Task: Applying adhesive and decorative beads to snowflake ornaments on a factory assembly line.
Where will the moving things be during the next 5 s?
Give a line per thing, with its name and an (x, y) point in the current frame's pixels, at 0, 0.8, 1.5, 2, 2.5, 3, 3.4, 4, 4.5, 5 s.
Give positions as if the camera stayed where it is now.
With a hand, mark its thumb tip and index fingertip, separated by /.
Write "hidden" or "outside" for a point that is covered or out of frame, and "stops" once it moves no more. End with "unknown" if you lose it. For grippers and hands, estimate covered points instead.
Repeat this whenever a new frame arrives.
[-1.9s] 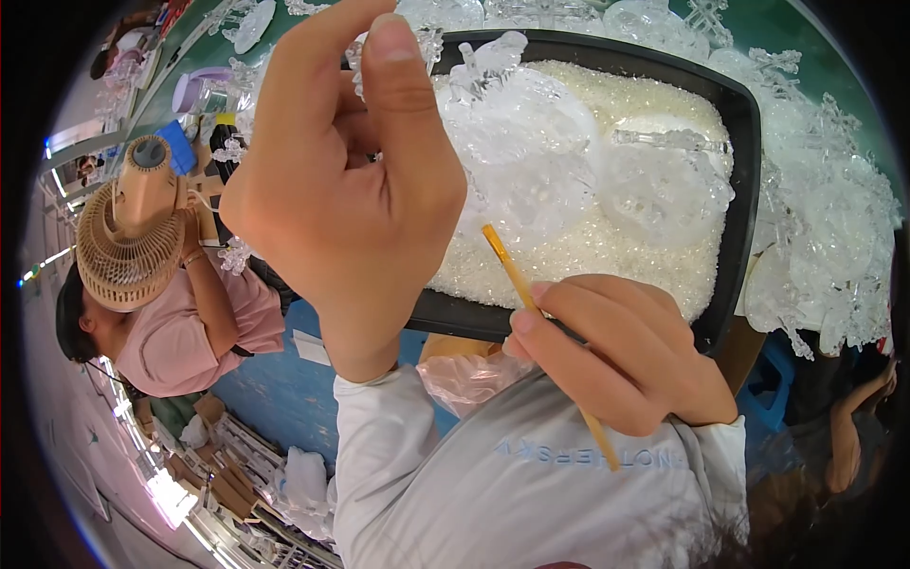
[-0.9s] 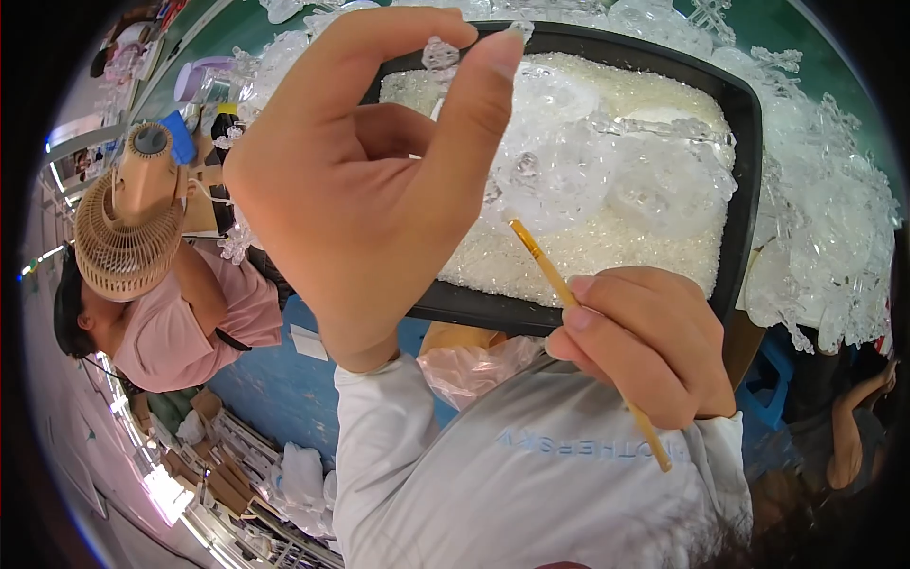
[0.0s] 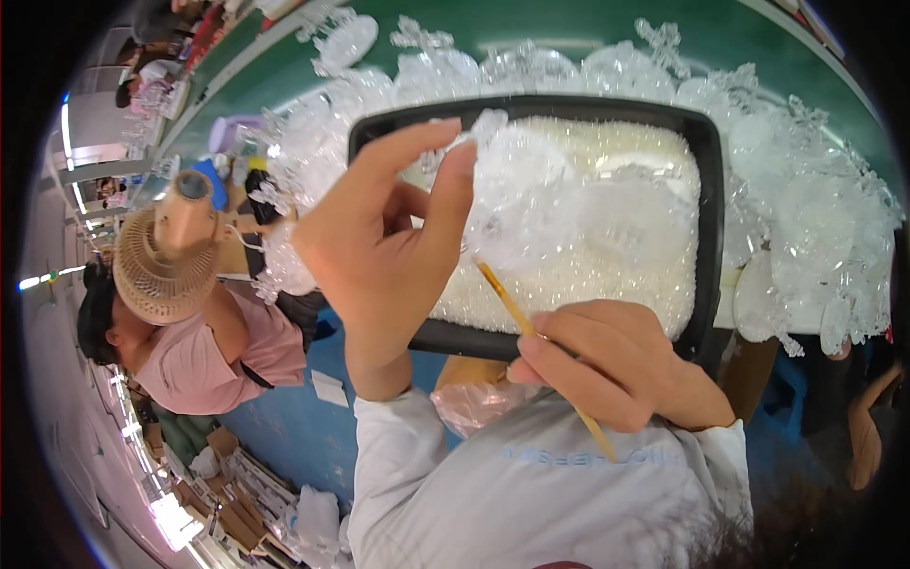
thin yellow glue brush: (546, 360) (678, 202) (659, 212) (612, 198) (633, 212) (570, 221) (611, 182) (610, 292) (657, 294) (263, 86)
clear plastic ornament with round base: (509, 185) outside hidden hidden hidden hidden hidden hidden hidden hidden
clear plastic ornament with round base: (636, 213) (644, 218) (612, 228) (589, 244) (581, 245) (556, 233) (523, 225) (521, 229) (542, 218) (278, 182)
left hand: (453, 146)/(435, 130) outside (526, 224)/(504, 160) (517, 309)/(507, 210) (551, 288)/(525, 200) (526, 272)/(495, 215) (479, 244)/(459, 201) (444, 198)/(453, 151) (436, 241)/(439, 163) (382, 200)/(381, 176)
right hand: (518, 363)/(539, 335) (641, 190)/(640, 163) (618, 203)/(641, 201) (629, 250)/(572, 179) (625, 274)/(627, 234) (558, 254)/(564, 223) (542, 189)/(576, 203) (598, 231)/(582, 251) (621, 232)/(612, 253) (268, 121)/(319, 113)

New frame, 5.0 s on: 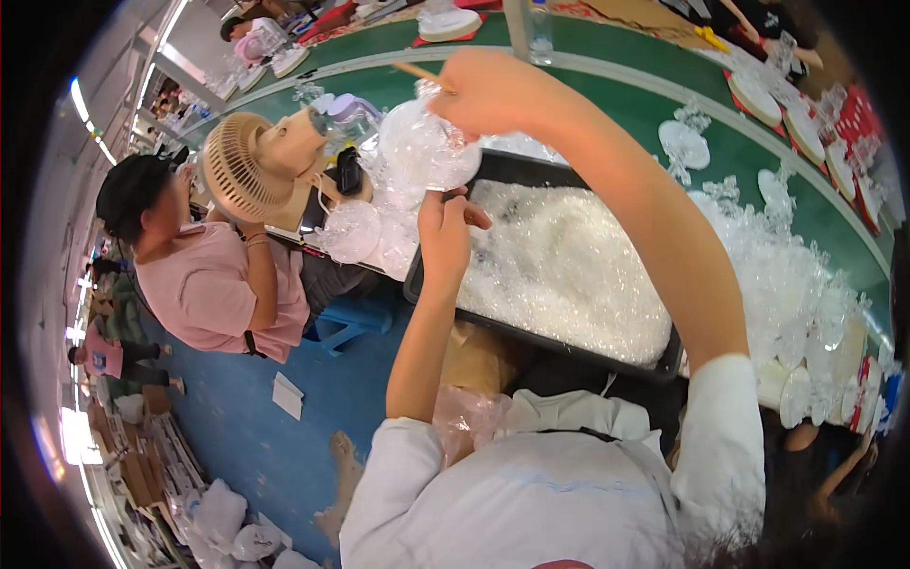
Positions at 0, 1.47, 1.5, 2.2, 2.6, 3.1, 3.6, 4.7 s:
thin yellow glue brush: (452, 85) (395, 103) (414, 100) (786, 161) (757, 165) (674, 182) (610, 219) (578, 228)
clear plastic ornament with round base: (428, 145) (389, 164) (397, 168) hidden hidden hidden hidden hidden
clear plastic ornament with round base: (684, 141) (684, 141) (684, 141) (764, 182) (764, 156) (626, 235) (612, 274) (583, 272)
left hand: (470, 202)/(474, 186) (514, 246)/(507, 245) (513, 246)/(506, 245) (509, 251)/(514, 240) (570, 266)/(583, 214) (527, 293)/(537, 243) (565, 292)/(569, 235) (546, 298)/(524, 259)
right hand: (443, 107)/(473, 121) (387, 152)/(377, 135) (385, 149)/(375, 131) (786, 187)/(766, 158) (782, 133)/(784, 131) (676, 176)/(677, 177) (615, 241)/(616, 221) (572, 237)/(556, 218)

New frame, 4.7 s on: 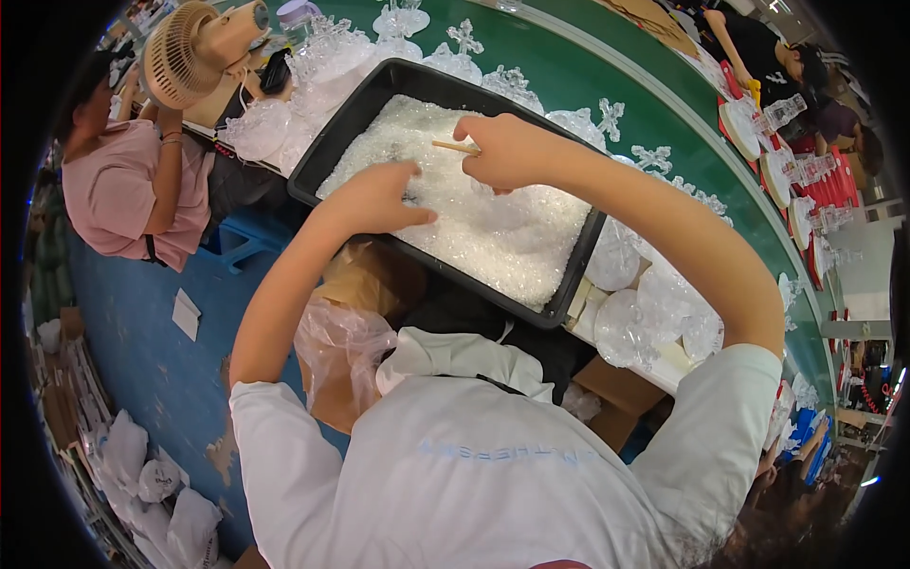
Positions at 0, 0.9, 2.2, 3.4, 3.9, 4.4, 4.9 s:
thin yellow glue brush: (483, 152) (544, 218) (542, 202) outside (593, 44) (544, 37) (489, 123)
clear plastic ornament with round base: (476, 192) (494, 165) (458, 129) (385, 47) stops
clear plastic ornament with round base: (401, 20) (401, 20) (401, 20) (401, 20) (569, 69) (485, 55) (478, 166)
left hand: (434, 219)/(422, 176) (446, 89)/(457, 74) (397, 127)/(423, 118) (418, 173)/(424, 169) (458, 164)/(467, 122) (405, 205)/(433, 156) (435, 186)/(434, 141)
right hand: (475, 158)/(463, 140) (541, 178)/(537, 165) (517, 160)/(504, 148) outside (581, 55)/(578, 44) (546, 44)/(548, 38) (486, 144)/(490, 131)

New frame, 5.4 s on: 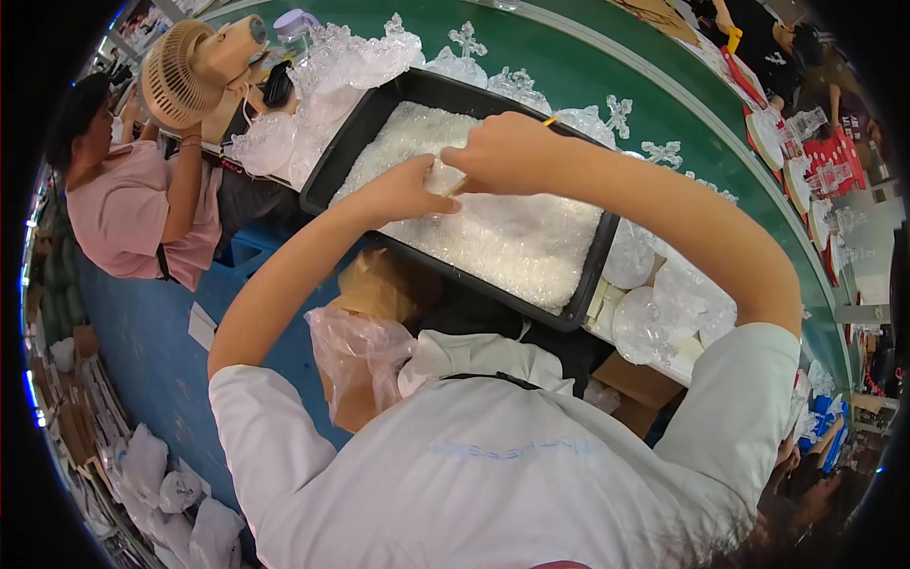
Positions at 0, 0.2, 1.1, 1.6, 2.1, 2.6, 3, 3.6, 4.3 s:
thin yellow glue brush: (505, 154) (483, 150) (507, 131) (518, 237) (507, 243) (511, 238) (529, 234) (544, 232) (577, 16)
clear plastic ornament with round base: (476, 192) (469, 178) (490, 167) (493, 166) (466, 156) (463, 140) (473, 130) (485, 126) (580, 58)
left hand: (454, 215)/(440, 168) (430, 231)/(423, 181) (392, 101)/(397, 98) (426, 91)/(445, 87) (403, 100)/(432, 88) (391, 129)/(400, 117) (367, 109)/(378, 81) (373, 108)/(372, 81) (531, 87)/(507, 77)
right hand: (484, 193)/(471, 162) (474, 176)/(464, 152) (479, 125)/(472, 101) (518, 204)/(517, 175) (496, 200)/(492, 179) (496, 198)/(486, 178) (508, 191)/(493, 174) (510, 193)/(493, 174) (566, 18)/(566, 14)

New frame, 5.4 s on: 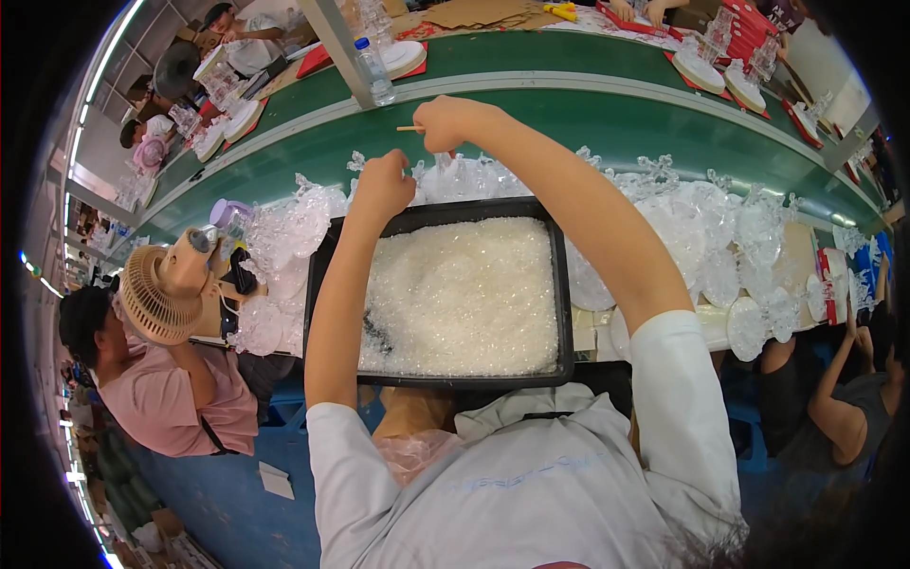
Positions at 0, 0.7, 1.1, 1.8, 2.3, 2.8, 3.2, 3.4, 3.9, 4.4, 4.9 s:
thin yellow glue brush: (431, 129) (427, 95) (483, 325) (500, 357) (547, 290) (476, 306) (487, 297) (487, 307) (480, 305) stops
clear plastic ornament with round base: hidden hidden hidden (268, 254) (384, 235) (412, 254) (412, 253) (414, 247) (419, 259) stops
left hand: (404, 178)/(402, 164) (384, 180)/(393, 158) (340, 178)/(327, 171) (257, 210)/(250, 204) (340, 209)/(338, 196) (398, 248)/(390, 225) (393, 251)/(382, 232) (388, 246)/(366, 220) (389, 259)/(379, 238) (384, 246)/(367, 227) (382, 239)/(363, 213)
right hand: (440, 142)/(438, 142) (423, 116)/(425, 108) (479, 330)/(475, 318) (481, 340)/(476, 332) (560, 285)/(526, 273) (463, 314)/(460, 300) (472, 308)/(467, 288) (478, 313)/(469, 300) (468, 314)/(461, 293) (463, 326)/(462, 299) (466, 323)/(460, 297)

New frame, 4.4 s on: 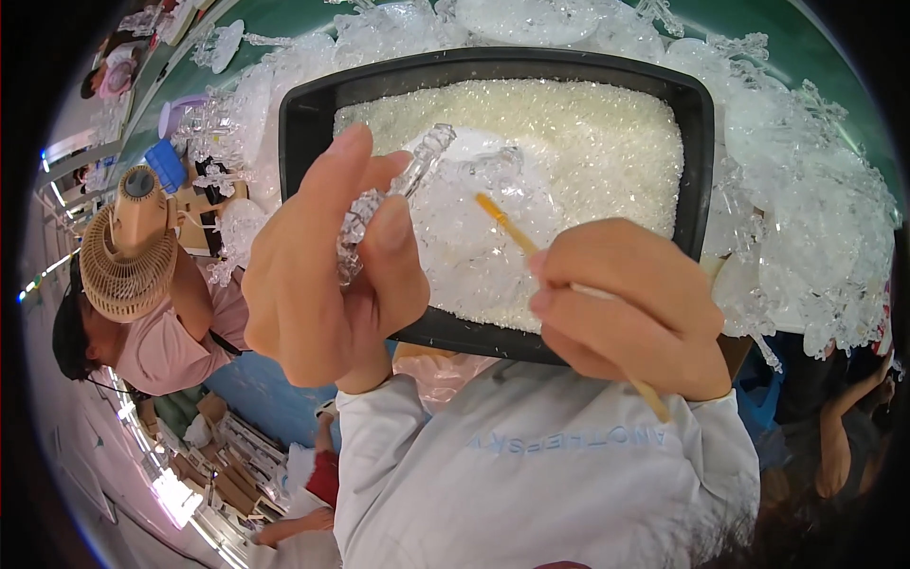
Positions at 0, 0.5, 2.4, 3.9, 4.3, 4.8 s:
thin yellow glue brush: (572, 306) (573, 309) (656, 303) (621, 321) (584, 318) (571, 337)
clear plastic ornament with round base: (458, 220) (460, 225) (477, 282) (449, 235) (457, 243) (457, 253)
left hand: (379, 179)/(327, 144) (367, 178)/(306, 114) (488, 462)/(486, 437) (343, 224)/(322, 181) (363, 240)/(336, 185) (350, 228)/(334, 183)
right hand: (545, 324)/(555, 292) (548, 315)/(551, 291) (610, 321)/(630, 305) (593, 322)/(619, 328) (551, 305)/(563, 310) (540, 326)/(557, 325)

